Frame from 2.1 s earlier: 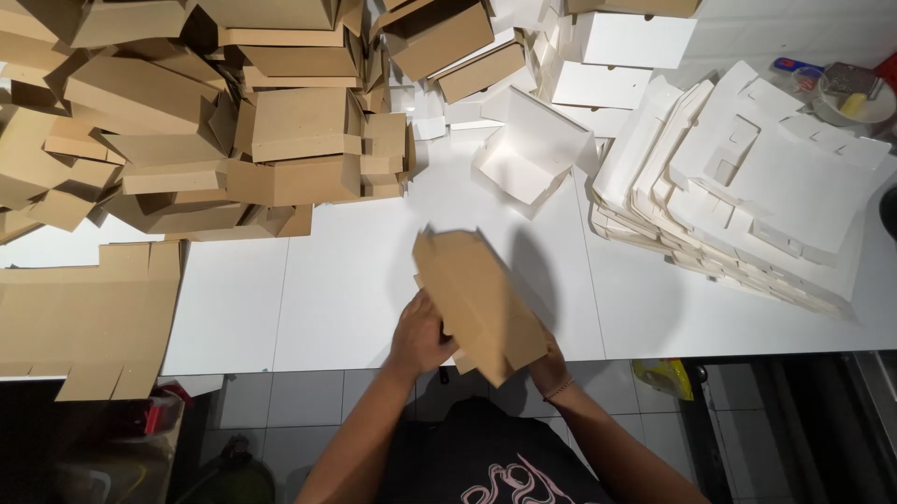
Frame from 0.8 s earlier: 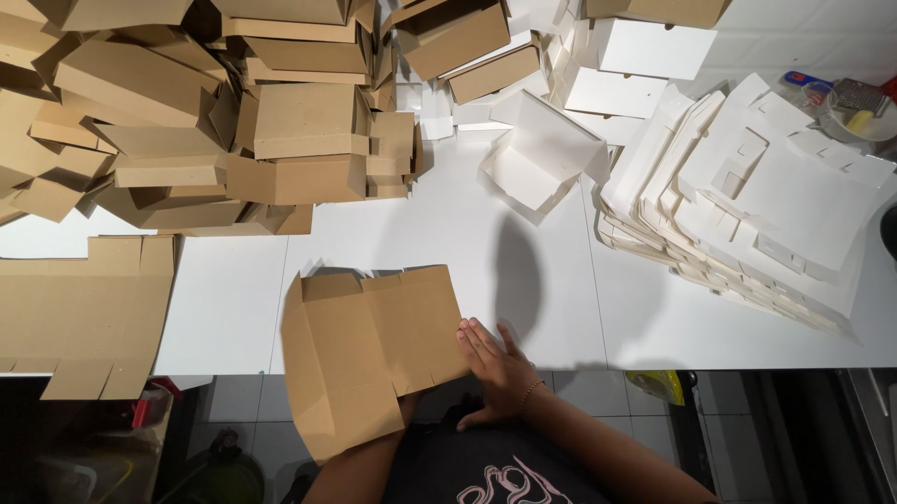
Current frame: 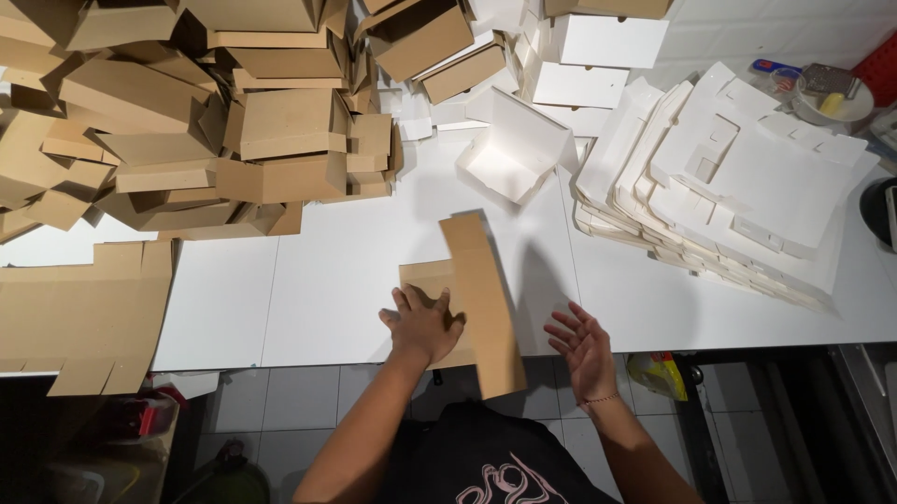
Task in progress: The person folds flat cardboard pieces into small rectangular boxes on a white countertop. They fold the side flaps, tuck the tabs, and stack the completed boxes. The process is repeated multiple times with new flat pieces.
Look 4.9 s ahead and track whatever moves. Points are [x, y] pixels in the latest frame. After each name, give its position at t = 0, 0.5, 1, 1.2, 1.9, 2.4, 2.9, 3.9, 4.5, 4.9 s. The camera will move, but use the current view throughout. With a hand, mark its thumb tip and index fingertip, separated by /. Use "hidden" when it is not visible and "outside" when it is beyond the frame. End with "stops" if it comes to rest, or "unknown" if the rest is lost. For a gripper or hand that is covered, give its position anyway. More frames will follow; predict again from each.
brown cardboard box blank: [460, 308] [459, 315] [427, 322] [427, 323] [436, 273] [434, 273] [425, 277] [421, 281] [439, 285] [444, 291]
left hand: [462, 316]/[445, 290] [418, 327]/[381, 290] [422, 403]/[399, 393] [396, 410]/[386, 389] [441, 353]/[426, 336] [425, 366]/[417, 346] [388, 327]/[373, 327] [390, 317]/[389, 340] [395, 329]/[402, 338] [410, 334]/[409, 335]
right hand: [594, 320]/[569, 303] [551, 315]/[581, 295] [486, 383]/[505, 360] [514, 349]/[517, 335] [469, 366]/[475, 326] [469, 356]/[471, 331] [477, 319]/[483, 313] [469, 328]/[466, 307] [486, 333]/[485, 307] [482, 338]/[478, 316]

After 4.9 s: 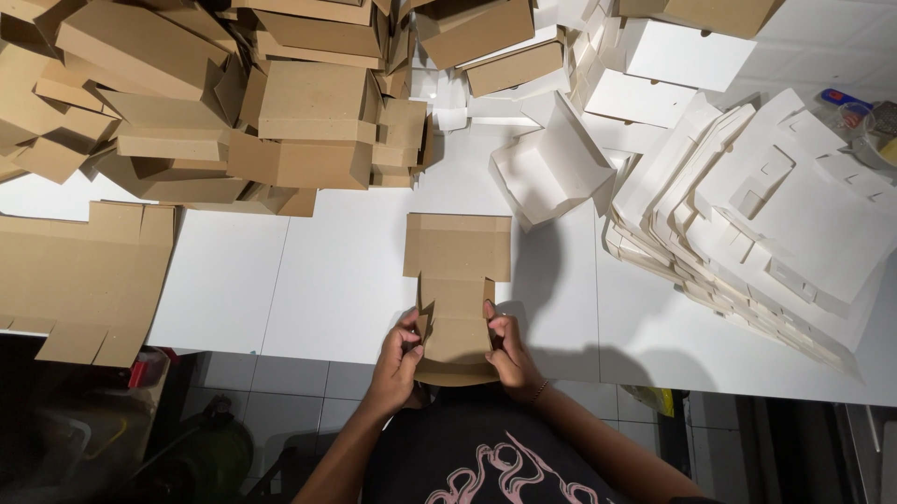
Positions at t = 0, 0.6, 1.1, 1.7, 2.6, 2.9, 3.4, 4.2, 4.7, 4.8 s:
brown cardboard box blank: [457, 300] [454, 303] [450, 304] [455, 298] [462, 315] [463, 345] [468, 355] [469, 361] [479, 364] [477, 359]
left hand: [418, 343]/[417, 343] [393, 308]/[417, 311] [386, 279]/[412, 320] [427, 309]/[411, 306] [426, 307]/[427, 304] [428, 325]/[434, 341] [423, 319]/[430, 312] [416, 332]/[426, 323] [429, 326]/[444, 339] [424, 324]/[446, 340]
right hand: [490, 352]/[488, 328] [516, 324]/[501, 316] [491, 331]/[482, 300] [494, 293]/[496, 299] [503, 302]/[496, 294] [497, 320]/[499, 309] [532, 315]/[529, 315] [523, 343]/[506, 308] [533, 318]/[505, 338] [530, 325]/[503, 325]

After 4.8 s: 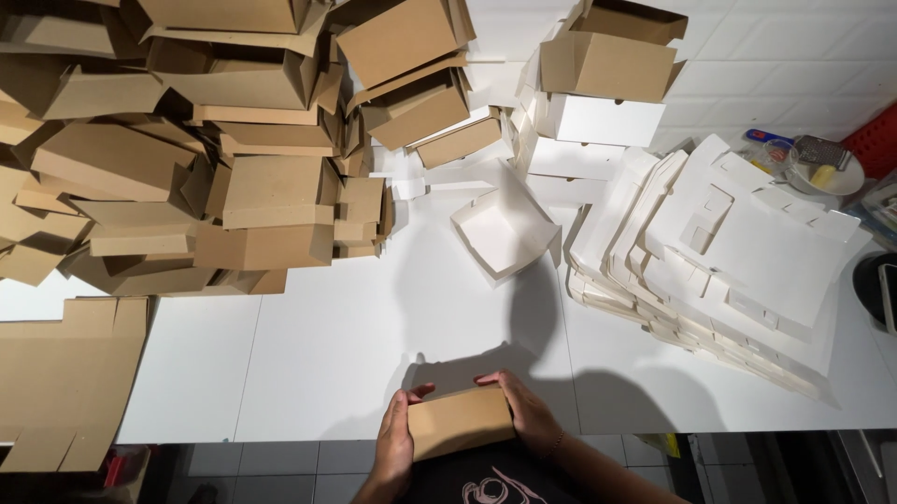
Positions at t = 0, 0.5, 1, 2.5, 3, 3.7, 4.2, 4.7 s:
brown cardboard box blank: [460, 421] [467, 414] [478, 392] outside outside stops
brown cardboard box blank: [59, 382] [59, 382] [59, 382] [59, 382] [59, 382] [54, 364] [19, 368] [91, 397]
left hand: [398, 393]/[422, 407] [423, 390]/[432, 387] [428, 380]/[443, 382] outside outside [140, 408]/[91, 382] [71, 418]/[55, 432] [80, 480]/[107, 454]
right hand: [503, 383]/[478, 385] [508, 378]/[483, 379] [506, 369]/[494, 362] unknown

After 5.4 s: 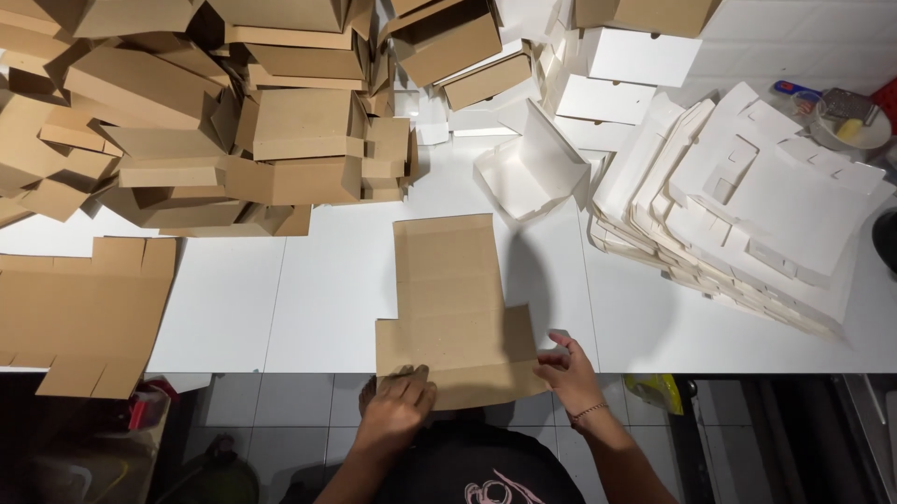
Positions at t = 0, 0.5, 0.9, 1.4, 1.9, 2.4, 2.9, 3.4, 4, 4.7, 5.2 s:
brown cardboard box blank: [451, 315] [446, 309] [427, 326] [407, 327] [409, 330] [396, 322] [391, 323] [398, 323] [415, 324] [412, 316] [399, 317]
left hand: [423, 397]/[431, 386] [352, 389]/[362, 366] [364, 382]/[368, 385] [474, 332]/[456, 288] [489, 348]/[478, 302] [475, 333]/[464, 288] [474, 341]/[472, 291] [478, 334]/[466, 293] [466, 312]/[452, 267] [463, 335]/[448, 287] [445, 332]/[440, 298]
right hand: [539, 361]/[547, 337] [599, 329]/[571, 320] [527, 328]/[539, 338] [507, 363]/[519, 344] [501, 352]/[506, 338] [467, 384]/[482, 335] [452, 342]/[475, 292] [459, 362]/[485, 308] [501, 357]/[529, 322] [489, 313]/[471, 302] [443, 329]/[453, 286]

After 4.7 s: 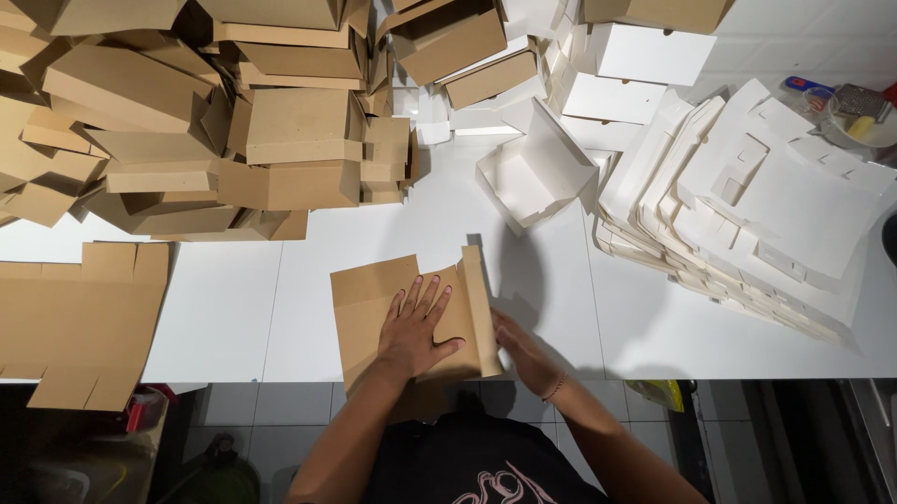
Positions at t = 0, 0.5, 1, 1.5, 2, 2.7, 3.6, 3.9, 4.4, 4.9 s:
brown cardboard box blank: [413, 325] [403, 327] [405, 330] [427, 332] [447, 325] [433, 325] [435, 327] [441, 327] [461, 306] [460, 307]
left hand: [464, 341]/[449, 291] [446, 338]/[441, 303] [443, 340]/[437, 301] [466, 349]/[452, 303] [468, 366]/[460, 312] [463, 345]/[445, 299] [475, 332]/[454, 311] [474, 330]/[453, 317] [463, 334]/[430, 287] [409, 386]/[385, 382]
right hand: [492, 322]/[473, 308] [444, 334]/[454, 290] [450, 386]/[464, 319] [498, 374]/[500, 333] [523, 360]/[518, 323] [454, 329]/[464, 291] [473, 409]/[482, 345] [514, 387]/[518, 356] [531, 374]/[547, 352] [515, 384]/[538, 350]

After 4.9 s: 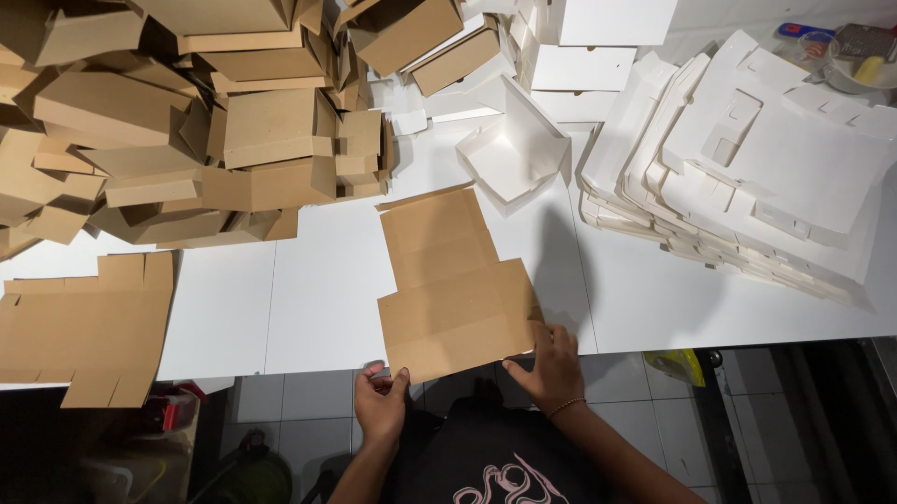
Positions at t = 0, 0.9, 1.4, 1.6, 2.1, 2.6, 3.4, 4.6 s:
brown cardboard box blank: [448, 290] [434, 266] [428, 259] [423, 252] [423, 258] [441, 289] [452, 298] [437, 274]
left hand: [402, 370]/[381, 367] [411, 326]/[391, 326] [418, 318]/[403, 285] [419, 318]/[402, 283] [421, 332]/[403, 295] [451, 364]/[443, 357] [451, 319]/[463, 294] [382, 334]/[361, 316]
right hand: [507, 362]/[529, 327] [472, 300]/[478, 292] [432, 324]/[439, 302] [399, 375]/[415, 317] [466, 324]/[499, 292] [499, 330]/[509, 320] [501, 324]/[504, 314] [496, 343]/[506, 354]

